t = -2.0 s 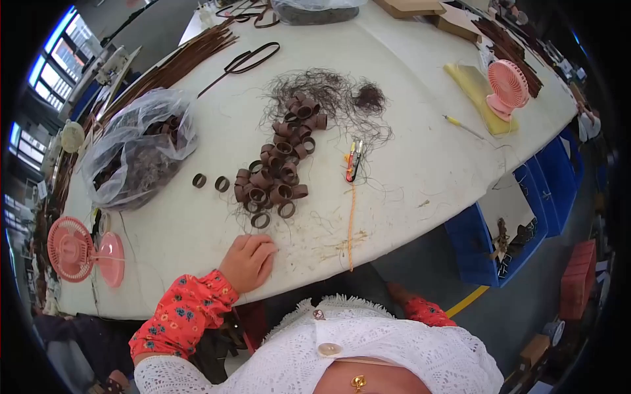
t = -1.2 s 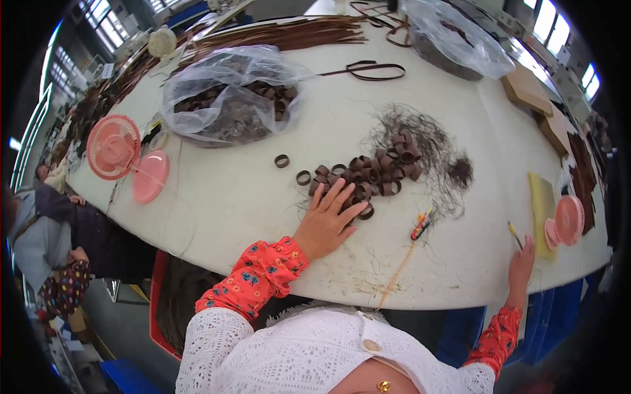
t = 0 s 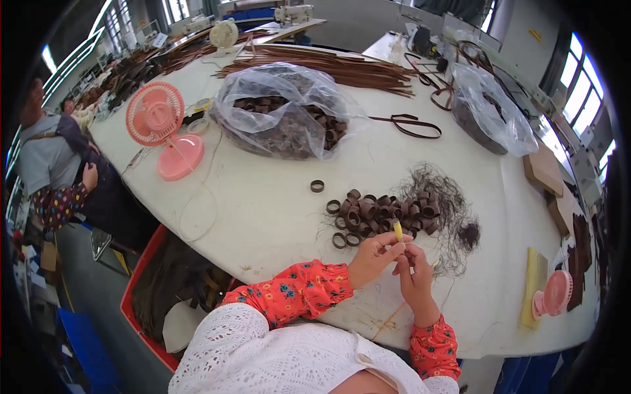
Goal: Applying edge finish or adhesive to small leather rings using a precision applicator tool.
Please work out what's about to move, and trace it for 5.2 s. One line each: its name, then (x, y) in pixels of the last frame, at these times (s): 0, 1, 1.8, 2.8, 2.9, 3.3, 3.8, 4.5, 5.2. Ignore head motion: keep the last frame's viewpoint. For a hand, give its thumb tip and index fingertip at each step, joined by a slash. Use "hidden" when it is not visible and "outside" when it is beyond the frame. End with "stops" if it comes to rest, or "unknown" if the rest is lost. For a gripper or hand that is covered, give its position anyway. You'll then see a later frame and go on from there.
metal pen tool with yellow tip: (401, 243) (430, 254) (427, 258) (434, 260) (429, 261) (420, 265) (418, 265) (439, 260) (427, 261)
brown leather ring: hidden hidden (386, 253) (410, 253) (406, 255) (396, 262) (394, 263) (381, 270) (381, 272)
brown leather ring: hidden hidden (374, 239) (389, 256) (390, 257) hidden hidden hidden hidden
left hand: (400, 247)/(408, 239) (384, 257)/(394, 236) (375, 244)/(374, 228) (376, 259)/(386, 240) (381, 257)/(386, 237) (384, 267)/(390, 251) (380, 261)/(384, 256) (378, 262)/(377, 259) (380, 266)/(379, 263)
right hand: (403, 254)/(405, 247) (415, 260)/(426, 236) (410, 259)/(413, 245) (412, 257)/(422, 253) (408, 260)/(417, 254) (399, 267)/(407, 260) (396, 267)/(404, 262) (439, 256)/(422, 247) (420, 258)/(406, 263)

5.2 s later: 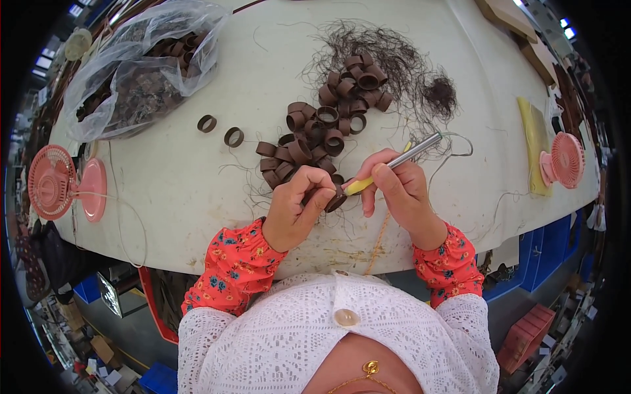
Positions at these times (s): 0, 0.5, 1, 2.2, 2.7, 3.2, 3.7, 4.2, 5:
metal pen tool with yellow tip: (393, 164) (393, 163) (393, 163) (380, 188) (399, 167) (393, 169) (392, 169) (402, 168) (381, 172)
brown leather ring: (334, 198) (333, 198) hidden (342, 191) (334, 193) (334, 194) (334, 193) (334, 192) (341, 175)

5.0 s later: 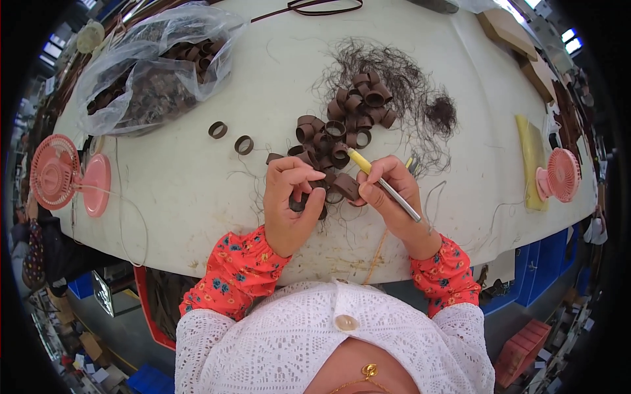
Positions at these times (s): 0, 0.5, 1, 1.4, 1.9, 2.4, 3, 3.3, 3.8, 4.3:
metal pen tool with yellow tip: (384, 184) (376, 195) (379, 185) (377, 190) (379, 182) (399, 186) (402, 185) (379, 184) stops
brown leather ring: (346, 186) (341, 192) (342, 191) (340, 189) (343, 188) (328, 178) (331, 179) (347, 195) (348, 187) (344, 193)
left hand: (322, 192)/(316, 174) (339, 209)/(332, 205) (334, 200)/(331, 197) (333, 199)/(330, 196) (336, 203)/(332, 199) (327, 193)/(319, 192) (329, 196)/(323, 194) (334, 214)/(338, 211) (337, 206)/(333, 190) (338, 208)/(334, 202)
right hand: (362, 191)/(369, 179) (355, 202)/(362, 192) (366, 192)/(368, 179) (355, 197)/(359, 181) (369, 186)/(366, 171) (391, 187)/(374, 181) (392, 184)/(374, 179) (359, 189)/(358, 177) (360, 196)/(366, 186) (364, 200)/(365, 187)

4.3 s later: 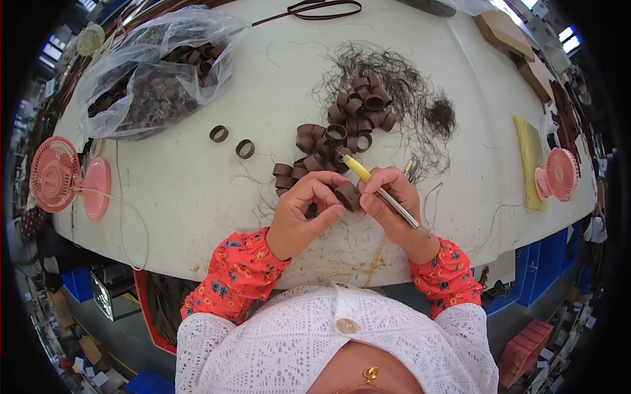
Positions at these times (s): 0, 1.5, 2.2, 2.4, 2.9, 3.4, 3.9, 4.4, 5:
metal pen tool with yellow tip: (381, 191) (416, 181) (416, 179) (391, 186) (378, 192) (380, 191) (377, 199) (378, 199) (404, 184)
brown leather ring: (347, 196) (306, 157) (281, 152) stops
brown leather ring: hidden hidden hidden (326, 202) (341, 199) (343, 193) (342, 200) (342, 202) (341, 207)
left hand: (340, 211)/(337, 205) (311, 184)/(308, 175) (324, 203)/(328, 187) (323, 196)/(329, 183) (333, 208)/(333, 191) (322, 191)/(323, 176) (330, 202)/(337, 186) (333, 203)/(332, 198) (329, 201)/(329, 197)
right hand: (366, 202)/(367, 189) (410, 179)/(392, 171) (409, 177)/(390, 168) (374, 194)/(369, 178) (351, 207)/(357, 186) (361, 195)/(362, 181) (364, 209)/(356, 197) (354, 209)/(354, 198) (403, 181)/(379, 191)

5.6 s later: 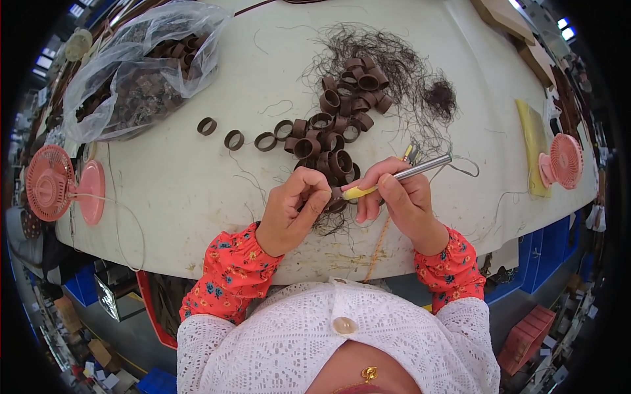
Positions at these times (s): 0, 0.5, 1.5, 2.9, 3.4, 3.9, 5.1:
metal pen tool with yellow tip: (396, 176) (396, 177) (377, 190) (395, 179) (385, 179) (381, 187) (395, 176)
brown leather ring: (334, 199) (335, 199) (343, 196) (336, 201) (339, 196) (347, 190) (333, 200)
left hand: (324, 193)/(323, 189) (325, 193)/(324, 189) (326, 196)/(328, 188) (327, 193)/(323, 191) (325, 191)/(322, 189) (307, 171)/(312, 155) (321, 185)/(320, 184)
right hand: (386, 178)/(365, 185) (386, 178)/(365, 185) (351, 197)/(356, 180) (386, 177)/(366, 188) (377, 177)/(365, 166) (355, 192)/(359, 174) (391, 173)/(367, 182)

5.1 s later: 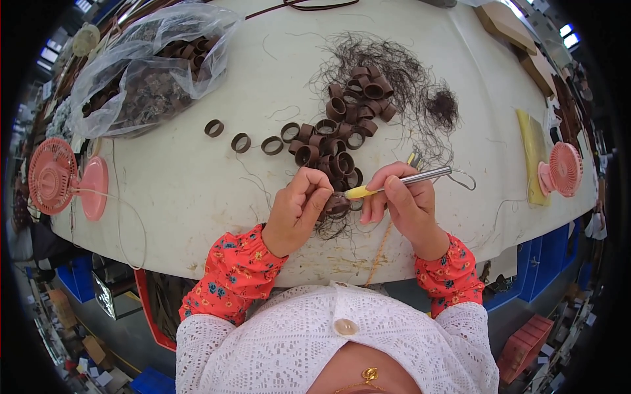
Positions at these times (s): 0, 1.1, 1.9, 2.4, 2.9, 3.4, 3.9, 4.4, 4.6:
metal pen tool with yellow tip: (398, 182) (398, 183) (380, 183) (374, 192) (382, 185) (402, 188) (401, 185) (381, 183) (384, 184)
brown leather ring: (337, 205) (337, 205) (347, 189) (341, 189) (346, 190) (326, 172) (330, 175) (350, 197) (350, 182)
left hand: (326, 190)/(324, 188) (325, 190)/(325, 188) (328, 191)/(325, 179) (338, 209)/(332, 199) (337, 209)/(335, 205) (324, 190)/(318, 187) (328, 195)/(324, 192) (338, 216)/(346, 212) (340, 210)/(334, 192)
right hand: (395, 179)/(371, 187) (392, 181)/(372, 187) (362, 191)/(365, 185) (356, 202)/(359, 195) (369, 194)/(370, 182) (395, 188)/(376, 180) (394, 187)/(375, 178) (358, 187)/(360, 178) (361, 190)/(368, 178)

